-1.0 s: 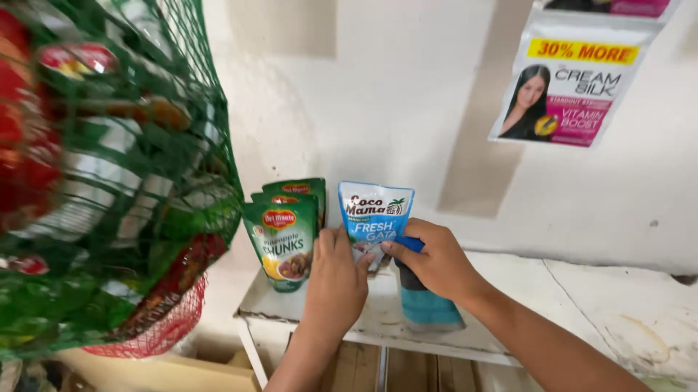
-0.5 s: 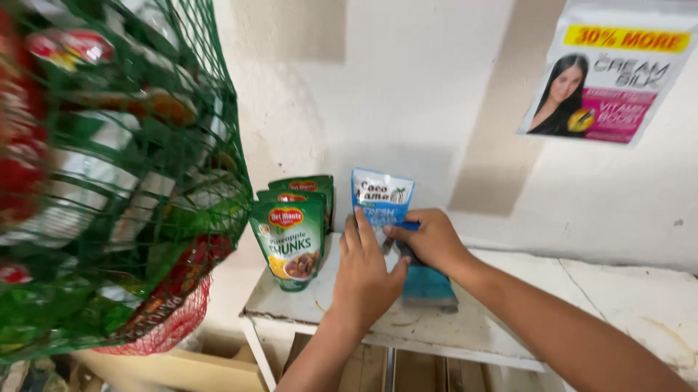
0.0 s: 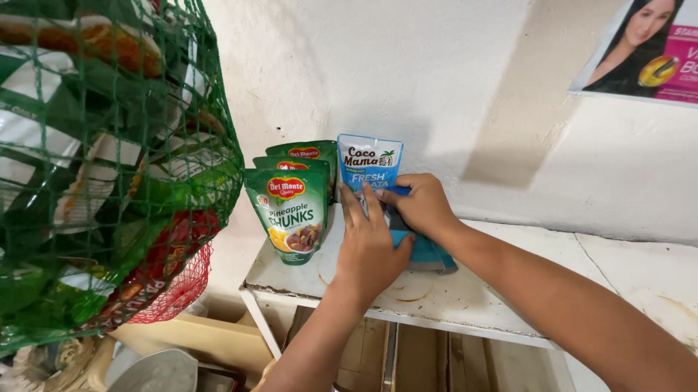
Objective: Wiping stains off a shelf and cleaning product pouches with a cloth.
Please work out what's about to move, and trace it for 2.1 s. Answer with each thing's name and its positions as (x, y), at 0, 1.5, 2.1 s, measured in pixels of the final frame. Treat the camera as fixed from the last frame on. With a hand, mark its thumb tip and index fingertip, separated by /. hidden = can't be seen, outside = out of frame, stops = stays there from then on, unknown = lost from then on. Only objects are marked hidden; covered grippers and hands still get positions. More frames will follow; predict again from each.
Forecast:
left hand: (415, 243)/(365, 187) (371, 233)/(370, 191) (388, 246)/(373, 197)
right hand: (379, 193)/(381, 196) (381, 205)/(388, 207) (382, 209)/(390, 208)

